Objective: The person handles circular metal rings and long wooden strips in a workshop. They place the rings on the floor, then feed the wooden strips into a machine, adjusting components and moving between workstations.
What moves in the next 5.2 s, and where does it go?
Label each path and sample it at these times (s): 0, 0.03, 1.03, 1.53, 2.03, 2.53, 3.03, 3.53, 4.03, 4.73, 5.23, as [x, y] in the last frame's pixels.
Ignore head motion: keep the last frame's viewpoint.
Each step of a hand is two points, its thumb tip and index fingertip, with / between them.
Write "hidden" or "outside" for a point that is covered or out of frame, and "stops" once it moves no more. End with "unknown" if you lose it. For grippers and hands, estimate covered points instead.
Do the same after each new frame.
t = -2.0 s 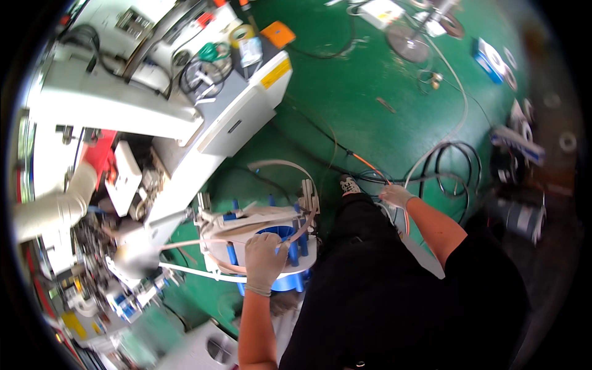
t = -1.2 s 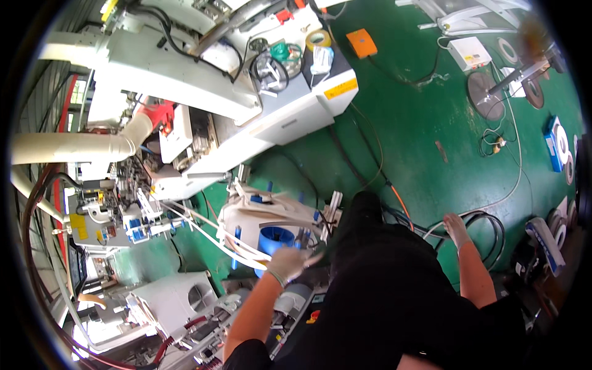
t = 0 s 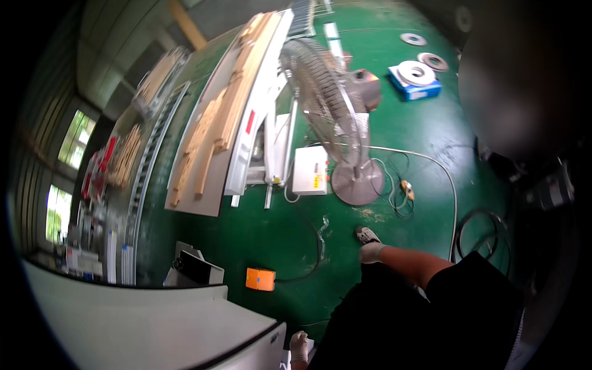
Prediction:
long brown wooden strip: hidden hidden hidden [200, 91] [200, 91] [200, 91] [200, 91] [200, 95] [194, 97] [160, 134] [159, 176]
left hand: [305, 338]/[306, 339] [305, 336]/[306, 338] [312, 296]/[318, 293] [209, 253]/[213, 255] [213, 253]/[218, 257] [203, 207]/[203, 212] [200, 196]/[199, 200] [199, 195]/[198, 200] [200, 196]/[198, 201] [174, 209]/[184, 206] [154, 208]/[156, 208]
right hand: [360, 262]/[362, 262] [356, 256]/[358, 256] [241, 199]/[240, 202] [194, 199]/[193, 200] [180, 141]/[180, 139] [195, 139]/[201, 137] [196, 120]/[195, 115] [196, 132]/[197, 126] [197, 138]/[196, 137] [153, 184]/[148, 184] [166, 190]/[155, 195]

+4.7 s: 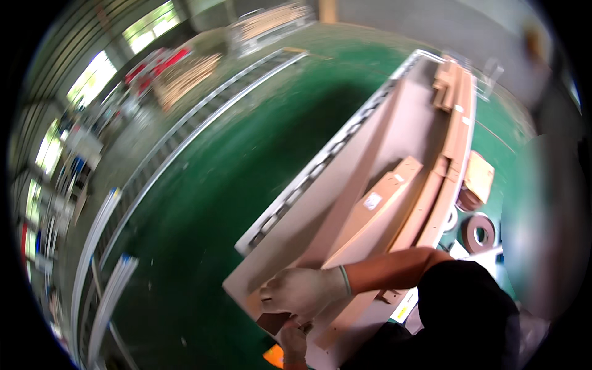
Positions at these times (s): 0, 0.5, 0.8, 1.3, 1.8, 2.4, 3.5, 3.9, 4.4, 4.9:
long brown wooden strip: [356, 185] [321, 324] [330, 306] [288, 365] outside hidden outside hidden hidden outside
left hand: [282, 318]/[297, 311] outside/[279, 367] outside outside outside outside outside outside outside outside
right hand: [291, 320]/[275, 307] [322, 354]/[288, 348] [359, 256]/[343, 258] [256, 341]/[245, 344] unknown

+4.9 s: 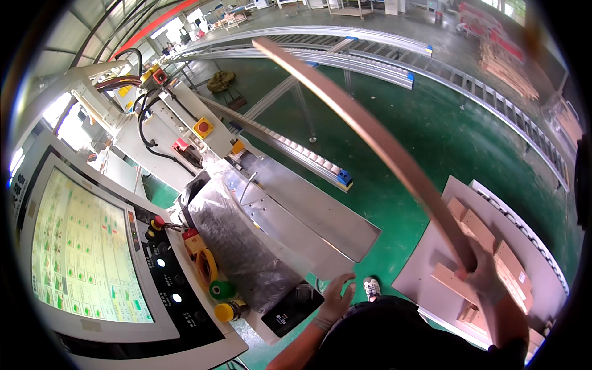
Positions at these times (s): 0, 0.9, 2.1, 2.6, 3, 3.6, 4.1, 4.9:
long brown wooden strip: [388, 148] [333, 228] [325, 230] [321, 234] [313, 227] [335, 243] [321, 234] [303, 222]
left hand: [355, 287]/[352, 275] [369, 247]/[359, 231] [336, 245]/[331, 236] [324, 255]/[314, 239] [322, 247]/[316, 233] [319, 247]/[314, 233] [326, 248]/[321, 233] [327, 249]/[322, 237]
right hand: [458, 274]/[466, 239] [440, 300]/[444, 280] [348, 251]/[345, 238] [337, 249]/[339, 235] [331, 238]/[331, 226] [382, 275]/[378, 260] [374, 269]/[369, 256] [329, 239]/[326, 223]

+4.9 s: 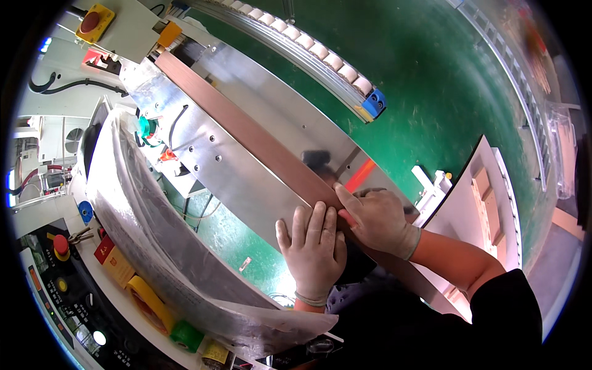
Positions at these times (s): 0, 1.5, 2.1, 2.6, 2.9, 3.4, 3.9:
long brown wooden strip: [296, 176] [314, 191] [323, 188] [319, 187] [321, 172] [300, 175] [297, 171]
swivel control console with screen and tray: [60, 310] [60, 310] [82, 336] [71, 320] stops
left hand: [339, 233]/[331, 210] [311, 267]/[312, 245] [293, 332]/[313, 330] [317, 304]/[319, 304] [346, 141]/[335, 123] [269, 123]/[257, 100] [266, 119]/[252, 94]
right hand: [343, 214]/[340, 185] [346, 234]/[334, 215] [352, 224]/[338, 207] [344, 225]/[332, 204] [343, 223]/[335, 200] [420, 291]/[423, 280] [428, 291]/[430, 289]

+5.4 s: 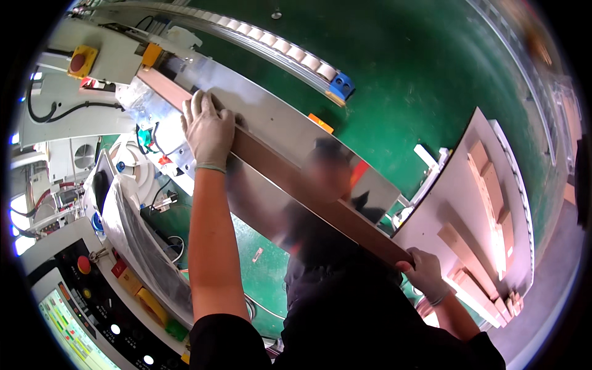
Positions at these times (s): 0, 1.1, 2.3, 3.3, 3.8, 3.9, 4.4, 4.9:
long brown wooden strip: [268, 165] [240, 140] [171, 94] hidden hidden hidden hidden hidden
swivel control console with screen and tray: [88, 319] [88, 319] [88, 319] [88, 319] [88, 319] [88, 319] [88, 319] [98, 344]
left hand: [221, 110]/[208, 93] [239, 110]/[239, 115] [200, 121]/[189, 112] [201, 127]/[195, 121] [299, 218]/[281, 207] [306, 242]/[291, 235] [251, 359]/[243, 351] [214, 354]/[218, 332]
right hand: [397, 263]/[406, 251] [288, 180]/[285, 156] [211, 106]/[214, 101] [250, 146]/[249, 140] [248, 167]/[245, 160] [250, 176]/[246, 165] [268, 179]/[262, 169] [261, 175]/[252, 161]

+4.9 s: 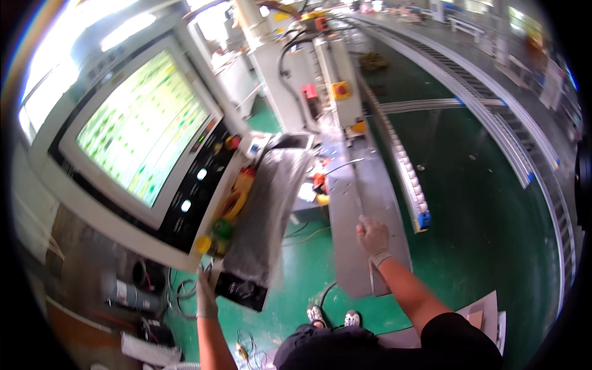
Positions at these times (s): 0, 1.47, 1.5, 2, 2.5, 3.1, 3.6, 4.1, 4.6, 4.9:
white and blue edge-band reel holder: hidden [238, 152] [238, 152] [238, 152] [234, 153] [236, 151] [244, 155] [250, 160] [250, 162] [245, 134]
swivel control console with screen and tray: [166, 153] [210, 161] stops
left hand: [196, 268]/[213, 270] [213, 265]/[216, 266] [209, 271]/[210, 272] [181, 252]/[181, 253] [198, 158]/[202, 158] [209, 150]/[212, 151] [217, 156]/[220, 158] [220, 141]/[219, 143] [229, 137]/[230, 138] [248, 112]/[248, 112]
right hand: [360, 227]/[362, 217] [269, 284]/[271, 285] [264, 276]/[265, 277] [224, 191]/[228, 191] [215, 144]/[222, 141] [220, 145]/[226, 143] [234, 153]/[239, 159] [238, 169]/[239, 176] [233, 174]/[230, 183] [251, 137]/[254, 139]

